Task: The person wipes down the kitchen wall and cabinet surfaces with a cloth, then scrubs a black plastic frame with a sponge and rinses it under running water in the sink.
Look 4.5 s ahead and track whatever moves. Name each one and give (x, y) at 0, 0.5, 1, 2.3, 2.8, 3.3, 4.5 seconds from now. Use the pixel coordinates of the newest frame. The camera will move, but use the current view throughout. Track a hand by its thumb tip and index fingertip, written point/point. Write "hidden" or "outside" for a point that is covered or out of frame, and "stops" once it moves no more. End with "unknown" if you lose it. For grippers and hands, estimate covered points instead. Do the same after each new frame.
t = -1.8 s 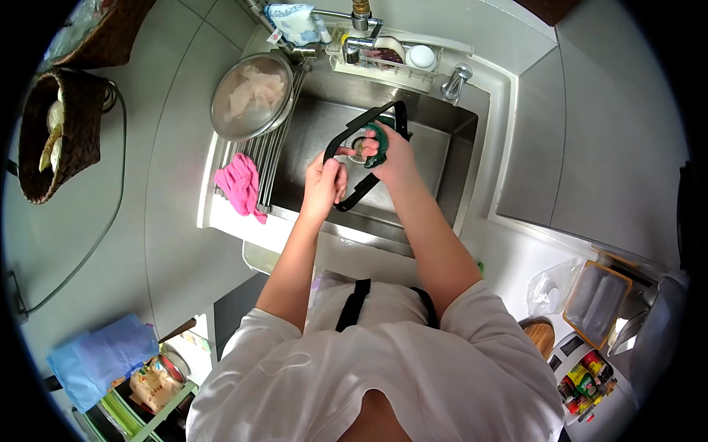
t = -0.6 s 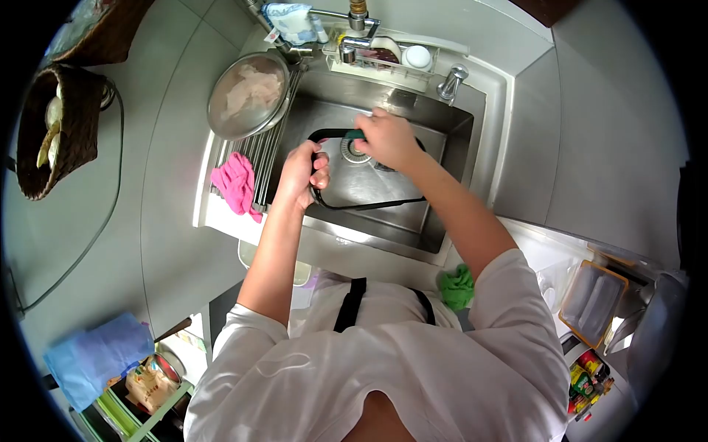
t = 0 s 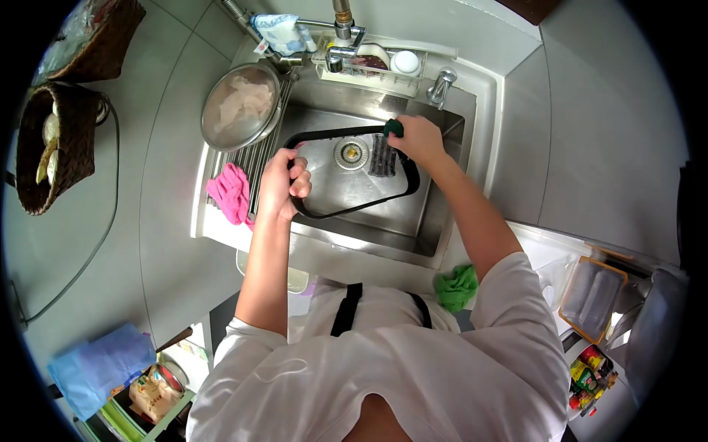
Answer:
black plastic frame: (351, 171) (364, 199) (351, 190) (392, 202) (392, 203) (393, 211) (371, 194)
dark green sponge: (393, 129) (385, 134) (391, 146) (363, 143) (367, 150) (363, 150) (383, 131)
left hand: (292, 151)/(304, 145) (353, 162)/(350, 150) (336, 134)/(341, 124) (349, 140)/(352, 151) (349, 142)/(351, 152) (349, 149)/(352, 161) (340, 136)/(340, 145)
right hand: (391, 138)/(396, 129) (384, 143)/(388, 136) (387, 149)/(391, 145) (366, 150)/(376, 146) (364, 152)/(374, 147) (366, 159)/(372, 147) (378, 135)/(385, 126)

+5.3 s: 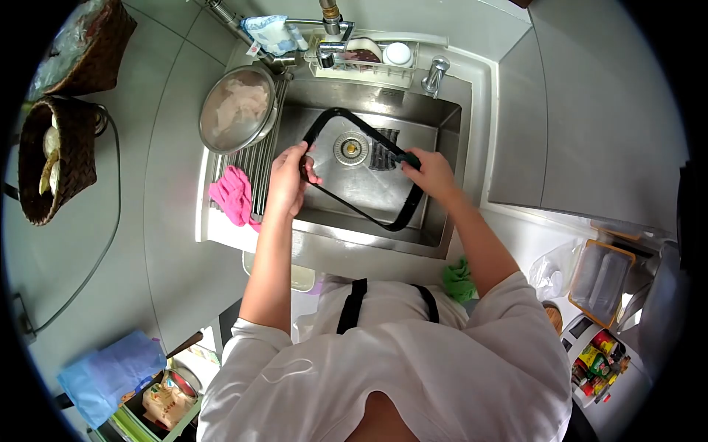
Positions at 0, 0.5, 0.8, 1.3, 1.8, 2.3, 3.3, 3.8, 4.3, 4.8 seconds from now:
black plastic frame: (362, 169) (394, 174) (377, 167) (379, 162) (381, 156) (363, 158) (355, 168) (360, 173) (348, 136) (350, 140)
dark green sponge: (410, 161) (353, 142) (373, 142) (381, 131) (348, 155) (357, 147) (408, 131) (393, 122) (409, 135) (346, 200)
left hand: (303, 142)/(314, 148) (342, 156)/(348, 158) (330, 155)/(336, 157) (331, 149)/(339, 152) (318, 142)/(345, 157) (316, 140)/(332, 147) (292, 148)/(315, 152) (305, 140)/(324, 150) (279, 132)/(302, 138) (292, 141)/(313, 143)
right hand: (404, 164)/(406, 156) (360, 153)/(355, 137) (376, 154)/(373, 138) (382, 136)/(383, 125) (336, 155)/(343, 156) (353, 155)/(356, 140) (402, 136)/(410, 133) (388, 127)/(392, 114) (404, 139)/(406, 123) (352, 208)/(341, 195)

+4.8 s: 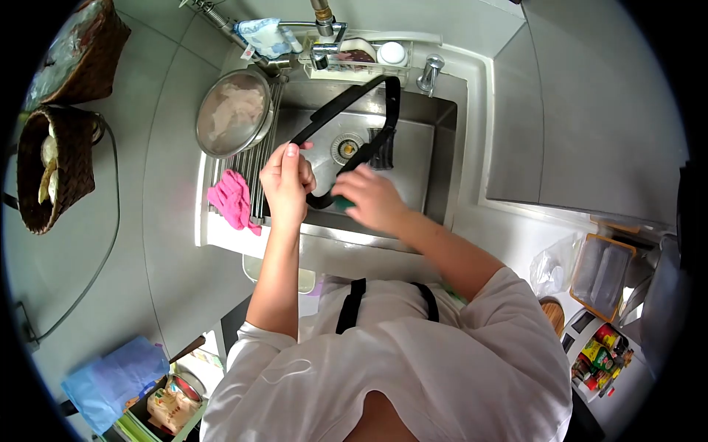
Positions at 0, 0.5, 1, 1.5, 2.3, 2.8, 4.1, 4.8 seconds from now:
black plastic frame: (345, 140) (339, 146) (361, 122) (358, 141) (351, 165) (346, 153) (376, 142) (370, 150)
dark green sponge: (344, 201) (344, 199) (318, 181) (333, 182) hidden hidden (399, 154) (399, 154)
chrome faucet handle: (284, 63) (284, 63) (284, 63) (284, 63) (267, 65) (271, 66) (278, 64) (278, 64)
left hand: (288, 143)/(309, 145) (266, 150)/(291, 149) (265, 153)/(296, 137) (285, 148)/(307, 148) (312, 141)/(321, 152) (302, 134)/(315, 142) (335, 104)/(344, 109) (329, 118)/(335, 123)
right hand: (350, 209)/(339, 195) (351, 201)/(337, 190) (330, 186)/(319, 173) (341, 188)/(331, 178) (279, 67)/(277, 60) (278, 72)/(284, 64) (394, 111)/(406, 121) (391, 122)/(403, 132)

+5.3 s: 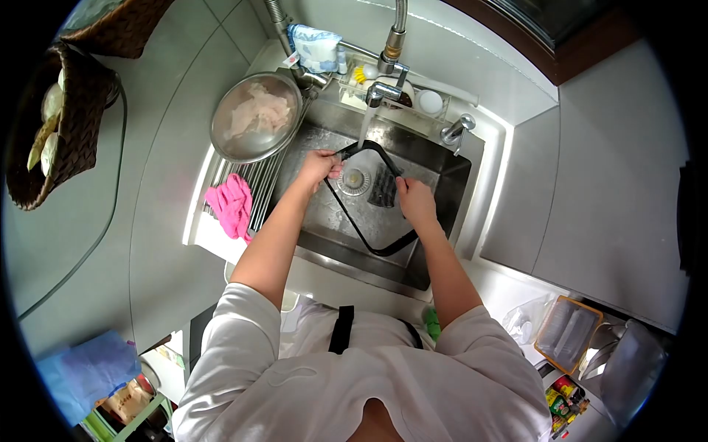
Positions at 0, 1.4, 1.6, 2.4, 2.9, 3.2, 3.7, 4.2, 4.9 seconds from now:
black plastic frame: (374, 198) (362, 192) (363, 189) (355, 187) (349, 171) (321, 169) (306, 179) (308, 165) (318, 153)
left hand: (338, 160)/(340, 157) (319, 173)/(324, 178) (322, 169)/(327, 178) (316, 159)/(321, 163) (314, 144)/(319, 150) (275, 144)/(283, 145) (259, 165)/(266, 161) (254, 171)/(261, 164) (275, 164)/(277, 152)
right hand: (400, 178)/(404, 189) (360, 163)/(379, 174) (341, 156)/(364, 163) (336, 160)/(339, 154) (345, 148)/(344, 136) (359, 143)/(359, 129) (344, 153)/(345, 153) (357, 131)/(348, 136) (356, 145)/(355, 141)

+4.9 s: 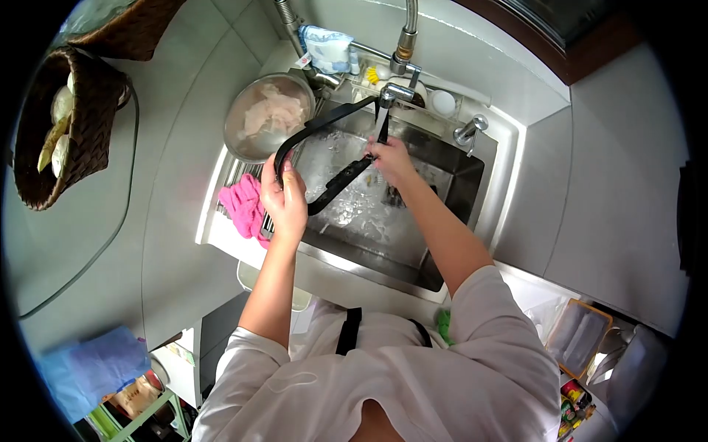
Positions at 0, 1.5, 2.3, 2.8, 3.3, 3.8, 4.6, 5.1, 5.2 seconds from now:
black plastic frame: (332, 154) (349, 147) (384, 172) (386, 182) (388, 188) (387, 164) (384, 132) (363, 152) (360, 153)
left hand: (288, 165)/(290, 153) (323, 194)/(315, 185) (330, 154)/(340, 151) (349, 149)/(356, 150) (354, 150)/(357, 161) (343, 148)/(348, 153) (340, 136)/(345, 135) (315, 160)/(322, 156) (310, 161)/(315, 155)
right hand: (370, 146)/(368, 141) (359, 160)/(354, 156) (344, 178)/(344, 181) (355, 184)/(352, 181) (360, 185)/(360, 156) (399, 149)/(393, 154) (406, 171)/(405, 167) (350, 175)/(351, 162) (345, 173)/(345, 161)

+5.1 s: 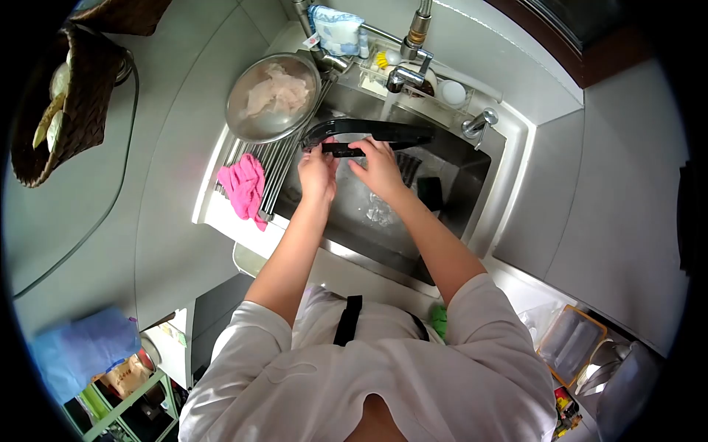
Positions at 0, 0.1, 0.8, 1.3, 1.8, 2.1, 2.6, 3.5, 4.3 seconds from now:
black plastic frame: (367, 137) (365, 138) (349, 124) (350, 120) (354, 124) (365, 126) (357, 127) (350, 135) (344, 142)
left hand: (318, 143)/(325, 139) (313, 143)/(318, 137) (300, 146)/(311, 138) (302, 145)/(314, 137) (308, 152)/(317, 145) (323, 156)/(325, 146) (312, 157)/(317, 154) (307, 166)/(318, 162) (303, 170)/(313, 166)
right hand: (353, 160)/(354, 147) (348, 158)/(348, 146) (354, 156)/(355, 149) (360, 161)/(359, 156) (349, 147)/(347, 146) (351, 141)/(348, 147) (342, 147)/(340, 152) (348, 174)/(346, 168) (337, 182)/(333, 176)

